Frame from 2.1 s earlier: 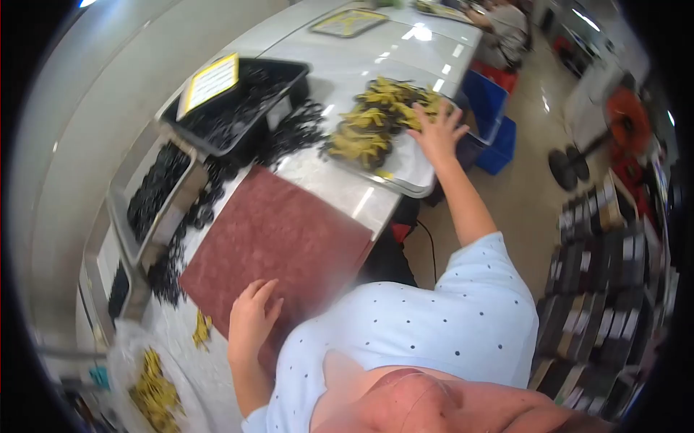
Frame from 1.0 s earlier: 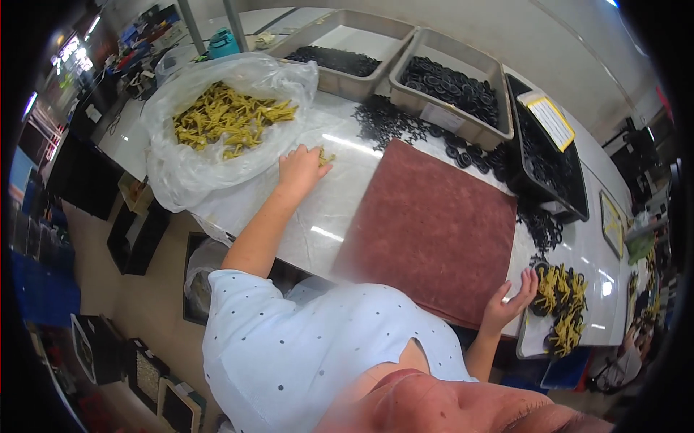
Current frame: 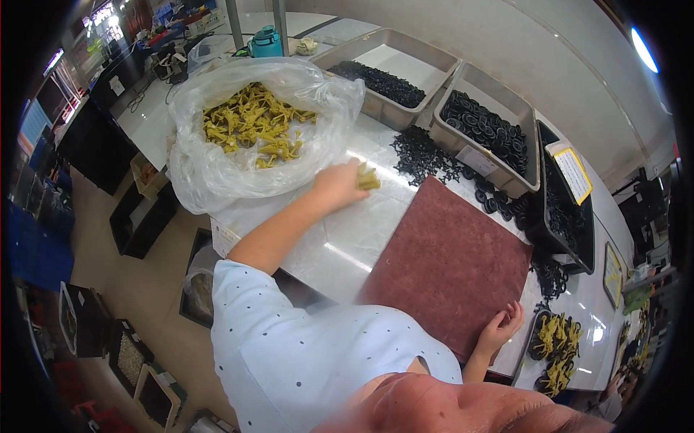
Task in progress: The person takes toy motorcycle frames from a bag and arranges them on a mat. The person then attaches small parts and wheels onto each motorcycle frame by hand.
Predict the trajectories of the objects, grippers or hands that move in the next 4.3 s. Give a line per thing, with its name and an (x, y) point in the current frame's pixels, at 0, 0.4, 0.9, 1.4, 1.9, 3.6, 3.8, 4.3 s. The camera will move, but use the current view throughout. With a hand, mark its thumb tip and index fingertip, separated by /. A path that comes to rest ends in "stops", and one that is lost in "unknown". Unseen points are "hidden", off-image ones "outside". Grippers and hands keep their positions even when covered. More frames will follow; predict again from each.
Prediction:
left hand: (368, 194)/(353, 171) (288, 110)/(271, 92) (296, 117)/(277, 93) (294, 116)/(272, 94) (284, 117)/(263, 99) (356, 187)/(355, 150) (327, 159)/(321, 123) (308, 139)/(309, 121)

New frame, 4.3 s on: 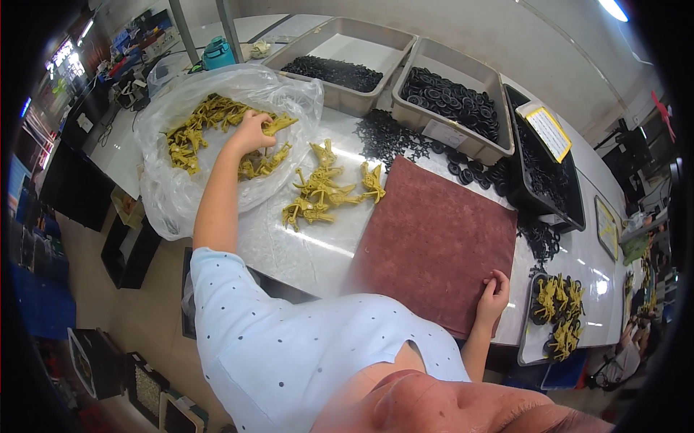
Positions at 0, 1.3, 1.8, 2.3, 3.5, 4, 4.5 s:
yellow toy motorcycle frame: hidden (356, 146) (360, 143) (386, 137) (427, 184) stops
yellow toy motorcycle frame: hidden hidden hidden hidden (385, 256) (370, 259) (343, 250)
left hand: (271, 142)/(270, 124) (297, 166)/(300, 151) (366, 142)/(356, 129) (372, 145)/(375, 135) (384, 275)/(392, 238) (360, 192)/(359, 163) (341, 159)/(340, 136)
right hand: (494, 279)/(495, 272) (492, 279)/(492, 273) (492, 280)/(492, 274) (490, 262)/(488, 252) (435, 194)/(428, 195) (421, 209)/(428, 197) (352, 275)/(356, 261)

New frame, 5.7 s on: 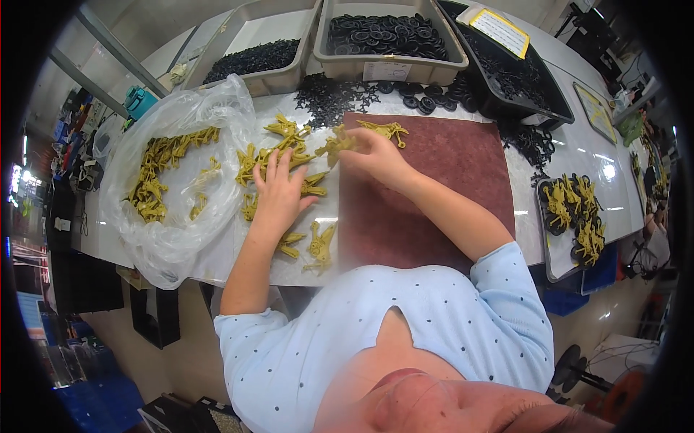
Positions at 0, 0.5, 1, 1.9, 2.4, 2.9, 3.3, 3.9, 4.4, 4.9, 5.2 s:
yellow toy motorcycle frame: (334, 146) (363, 151) (386, 166) (449, 133) (449, 137) (438, 136) stops
yellow toy motorcycle frame: hidden hidden hidden (313, 185) (313, 185) (310, 185) (340, 180) (382, 171) (446, 143) (482, 144) (481, 142)
yellow toy motorcycle frame: hidden hidden hidden hidden hidden hidden hidden hidden (334, 163) (338, 203) (331, 196)
left hand: (309, 198)/(305, 171) (363, 173)/(360, 150) (388, 193)/(384, 149) (305, 157)/(295, 133) (307, 180)/(300, 151) (325, 231)/(335, 199) (353, 186)/(345, 158) (383, 191)/(362, 144) (347, 179)/(346, 153) (339, 214)/(327, 182) (334, 215)/(326, 183)
right hand: (343, 155)/(338, 140) (391, 147)/(377, 136) (387, 178)/(371, 173) (463, 135)/(459, 137) (411, 143)/(412, 134) (328, 178)/(326, 169) (374, 171)/(366, 156) (383, 183)/(375, 180) (451, 157)/(448, 156) (498, 144)/(492, 146) (504, 138)/(506, 134)

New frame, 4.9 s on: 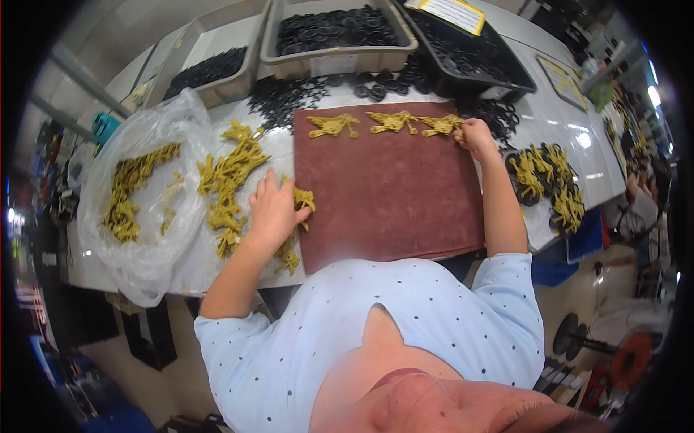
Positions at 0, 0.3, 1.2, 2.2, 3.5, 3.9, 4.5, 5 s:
yellow toy motorcycle frame: (241, 133) (241, 133) (247, 118) (312, 171) (327, 167) stops
yellow toy motorcycle frame: hidden hidden hidden hidden hidden (227, 141) (300, 149) (339, 162)
yellow toy motorcycle frame: (303, 200) (293, 195) (285, 193) (285, 193) (285, 193) (285, 193) (285, 193) hidden
left hand: (303, 210)/(288, 180) (297, 212)/(286, 181) (248, 125)/(248, 119) (323, 187)/(323, 143) (255, 146)/(247, 143) (236, 124)/(234, 121) (269, 127)/(281, 125) (353, 186)/(341, 143)
right hand: (461, 124)/(455, 127) (466, 117)/(468, 114) (400, 119)/(397, 107) (328, 180)/(322, 182) (356, 143)/(357, 125) (341, 161)/(337, 142) (338, 154)/(323, 156) (354, 176)/(343, 170)

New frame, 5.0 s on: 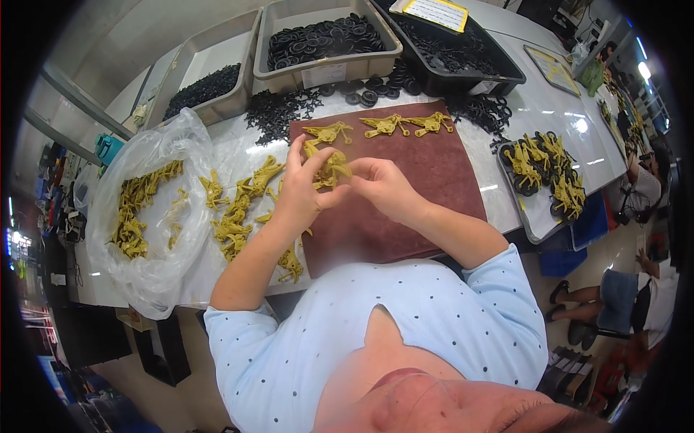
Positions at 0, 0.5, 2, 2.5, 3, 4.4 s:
yellow toy motorcycle frame: (329, 167) (399, 136) (388, 164) stops
yellow toy motorcycle frame: (266, 173) (265, 167) (295, 169) (341, 173) (350, 190) (437, 158)
left hand: (347, 190)/(333, 149) (272, 176)/(255, 155) (290, 178)/(283, 170) (351, 191)/(340, 147) (347, 207)/(354, 164) (275, 204)/(288, 182)
right hand: (347, 180)/(337, 176) (419, 146)/(412, 148) (346, 158)/(333, 175) (354, 182)/(344, 180) (362, 205)/(354, 195) (450, 146)/(458, 139)

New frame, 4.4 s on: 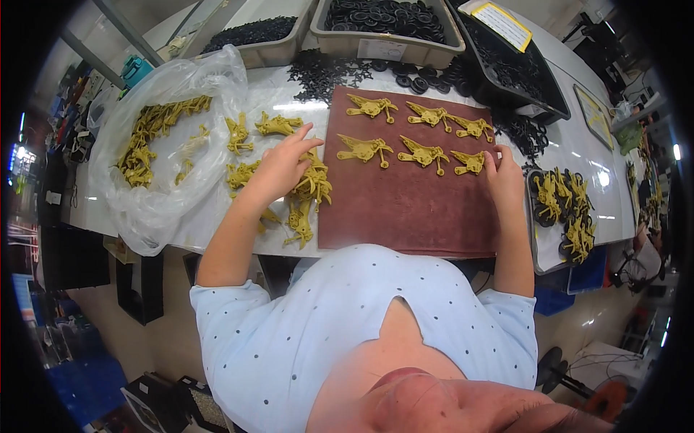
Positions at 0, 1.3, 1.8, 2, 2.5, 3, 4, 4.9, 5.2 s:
yellow toy motorcycle frame: (278, 124) (341, 193) (352, 180) (354, 198) (353, 212) (367, 203) stops
yellow toy motorcycle frame: (237, 133) (237, 133) (237, 133) (237, 133) (237, 133) (237, 133) (240, 124) (374, 174) (382, 173)
left hand: (300, 162)/(320, 144) (322, 196)/(330, 207) (335, 184)/(340, 186) (367, 215)/(365, 173) (361, 220)/(354, 189) (330, 208)/(322, 170) (247, 138)/(228, 126) (338, 186)/(364, 173) (379, 197)/(373, 146)
right hand: (487, 155)/(496, 151) (371, 158)/(351, 175) (361, 181)/(358, 178) (358, 193)/(354, 182) (360, 211)/(351, 199) (391, 207)/(392, 197) (396, 209)/(406, 181) (395, 183)/(379, 177) (389, 195)/(380, 191)

